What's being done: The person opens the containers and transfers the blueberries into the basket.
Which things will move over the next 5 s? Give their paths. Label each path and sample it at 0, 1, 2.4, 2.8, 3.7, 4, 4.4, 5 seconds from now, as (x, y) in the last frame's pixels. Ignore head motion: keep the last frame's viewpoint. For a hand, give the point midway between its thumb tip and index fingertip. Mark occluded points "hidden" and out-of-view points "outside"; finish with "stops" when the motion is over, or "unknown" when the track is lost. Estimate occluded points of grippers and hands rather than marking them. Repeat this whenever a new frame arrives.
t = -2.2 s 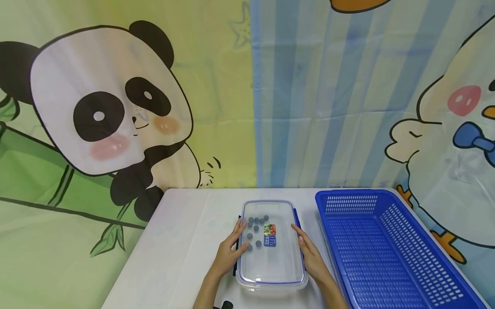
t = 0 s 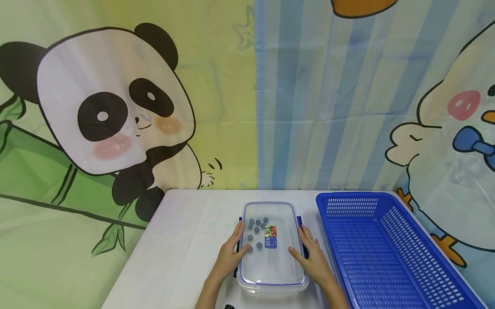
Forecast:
clear plastic lid with blue rim and label: (271, 244) (271, 241) (191, 238) (186, 244) (191, 246) stops
left hand: (244, 235) (243, 233) (166, 228) (163, 238) (170, 239) (171, 240) (170, 239) (229, 217)
right hand: (293, 239) (294, 236) (217, 233) (208, 243) (211, 244) (210, 245) (206, 246) (239, 220)

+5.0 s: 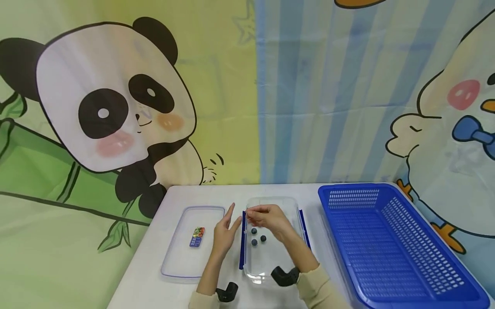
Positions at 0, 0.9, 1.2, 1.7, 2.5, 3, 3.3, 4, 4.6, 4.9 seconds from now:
blueberry: (263, 239) (263, 239) (263, 239) (257, 238) (253, 238) (252, 238) (252, 233) (329, 212) (356, 231) (356, 233)
left hand: (233, 212) (246, 221) stops
right hand: (244, 214) (262, 235) (263, 238) (259, 237) (253, 237) (251, 237) (252, 233) (327, 213) (357, 232) (358, 233)

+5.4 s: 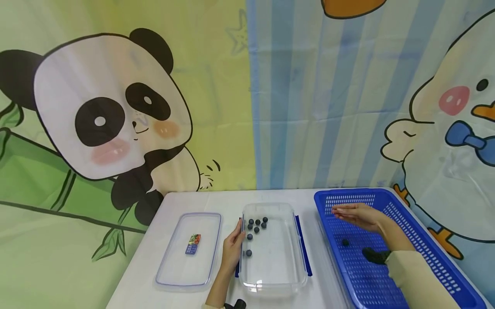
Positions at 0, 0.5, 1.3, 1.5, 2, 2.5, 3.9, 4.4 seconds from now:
blueberry: (250, 236) (250, 236) (250, 236) (249, 237) (248, 236) (252, 223) (357, 235) (348, 239)
right hand: (334, 212) (260, 212) (250, 235) (249, 236) (247, 236) (254, 222) (365, 235) (332, 216)

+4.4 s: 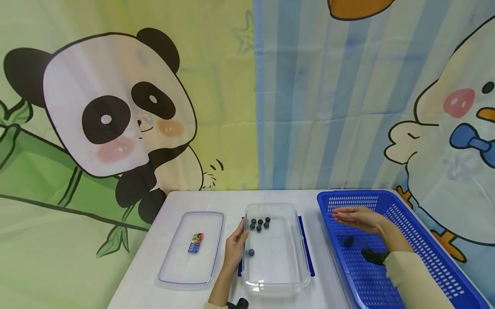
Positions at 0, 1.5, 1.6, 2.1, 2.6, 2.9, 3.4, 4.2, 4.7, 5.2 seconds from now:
blueberry: (251, 252) (251, 252) (251, 253) (250, 253) (270, 228) (318, 217) (367, 235) (354, 253) (354, 253) hidden
right hand: (335, 217) (253, 250) (253, 251) (250, 253) (270, 229) (317, 218) (367, 237) (370, 240) (315, 208) (260, 221)

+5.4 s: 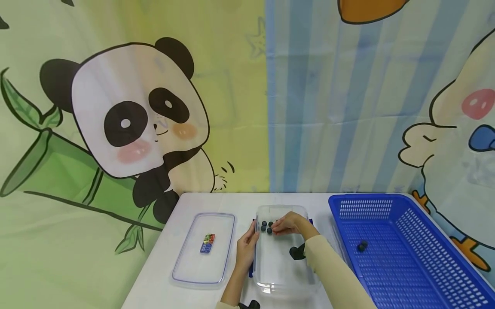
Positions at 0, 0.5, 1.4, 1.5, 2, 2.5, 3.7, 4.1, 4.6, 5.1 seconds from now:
blueberry: (269, 231) (268, 230) (262, 234) (262, 234) (272, 223) (339, 216) (383, 253) (361, 256) hidden hidden
right hand: (271, 229) (272, 229) (262, 234) (261, 235) (274, 222) (337, 217) (388, 252) (384, 243) (311, 208) (264, 220)

